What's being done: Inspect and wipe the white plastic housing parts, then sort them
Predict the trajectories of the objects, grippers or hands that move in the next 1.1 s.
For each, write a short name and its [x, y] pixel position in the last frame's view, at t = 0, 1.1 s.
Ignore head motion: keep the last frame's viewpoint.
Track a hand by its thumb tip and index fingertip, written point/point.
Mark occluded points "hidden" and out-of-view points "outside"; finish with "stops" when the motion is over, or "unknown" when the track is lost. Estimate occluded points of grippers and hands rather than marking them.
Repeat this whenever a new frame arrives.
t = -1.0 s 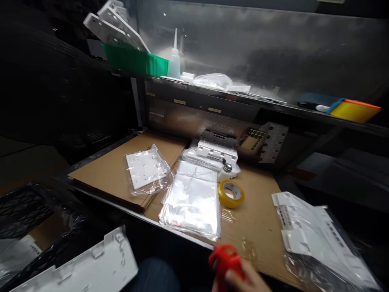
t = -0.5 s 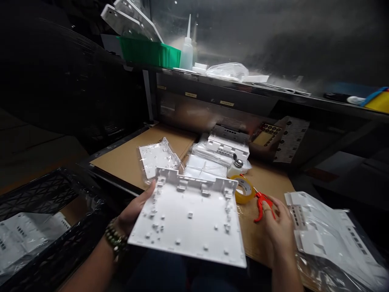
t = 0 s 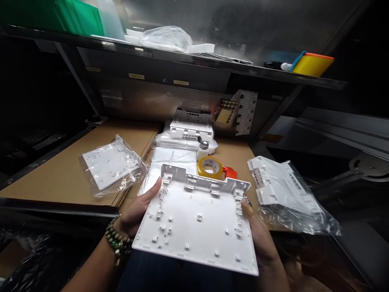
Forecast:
white plastic housing panel: [196, 221] [232, 201]
right hand: [239, 200]/[227, 194] [276, 210]/[263, 202]

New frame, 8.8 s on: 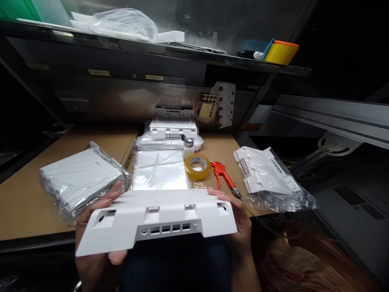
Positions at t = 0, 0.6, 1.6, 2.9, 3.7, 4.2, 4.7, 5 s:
white plastic housing panel: [159, 219] [175, 213] [162, 208] [153, 211] [171, 213] [137, 196] [153, 198] [152, 198]
small white wiping wad: hidden hidden hidden hidden hidden [193, 164] [189, 141] [187, 143]
left hand: [129, 253]/[107, 202] [51, 240]/[119, 193] [61, 233]/[103, 203] unknown
right hand: [215, 212]/[220, 198] [224, 217]/[227, 201] [228, 210]/[220, 198] [218, 207]/[217, 190] [227, 207]/[224, 199] [188, 158]/[192, 159] [193, 140]/[191, 140] [191, 140]/[189, 143]

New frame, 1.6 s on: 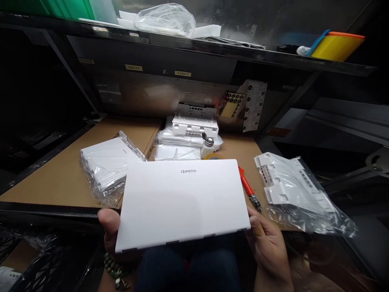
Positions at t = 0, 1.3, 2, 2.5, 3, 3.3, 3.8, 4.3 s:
white plastic housing panel: [182, 203] [174, 205] [192, 210] [162, 187] [173, 192] [172, 192] [170, 193] [176, 190]
small white wiping wad: hidden hidden hidden [212, 164] [210, 139] [208, 141] [194, 159] [166, 199]
right hand: [250, 218]/[240, 203] [240, 213]/[239, 195] [250, 215]/[247, 205] [208, 157]/[211, 159] [214, 139]/[212, 139] [212, 139]/[209, 142] [197, 161]/[195, 156] [176, 198]/[171, 197]

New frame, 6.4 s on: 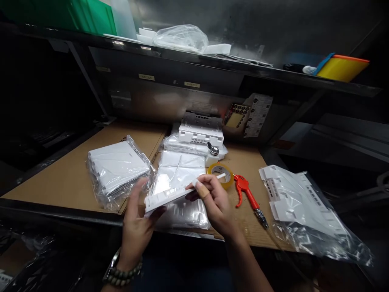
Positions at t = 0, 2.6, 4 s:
white plastic housing panel: [179, 193] hidden [181, 226]
small white wiping wad: hidden [231, 182] [186, 178]
right hand: [199, 185]/[195, 185] [236, 187]/[232, 181] [199, 183]/[192, 175]

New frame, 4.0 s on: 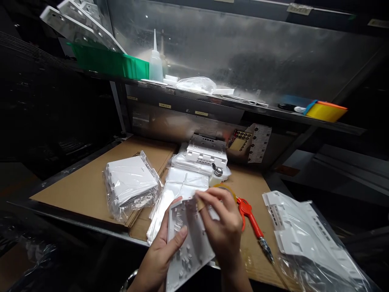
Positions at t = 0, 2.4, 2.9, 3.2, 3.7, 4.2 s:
red air blow gun: [249, 217] hidden [252, 231] [250, 213] [249, 209] hidden
white plastic housing panel: [187, 242] hidden hidden hidden [237, 256] [264, 260]
clear plastic bag: [177, 191] [177, 191] [177, 191] [177, 191] [177, 191] [192, 209]

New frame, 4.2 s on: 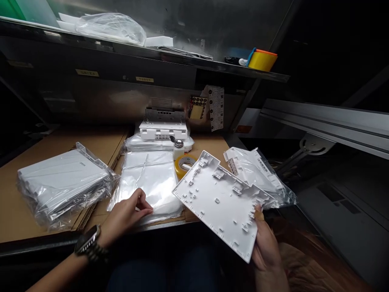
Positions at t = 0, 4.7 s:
right hand: [253, 204]/[243, 197] [361, 205]/[360, 174]

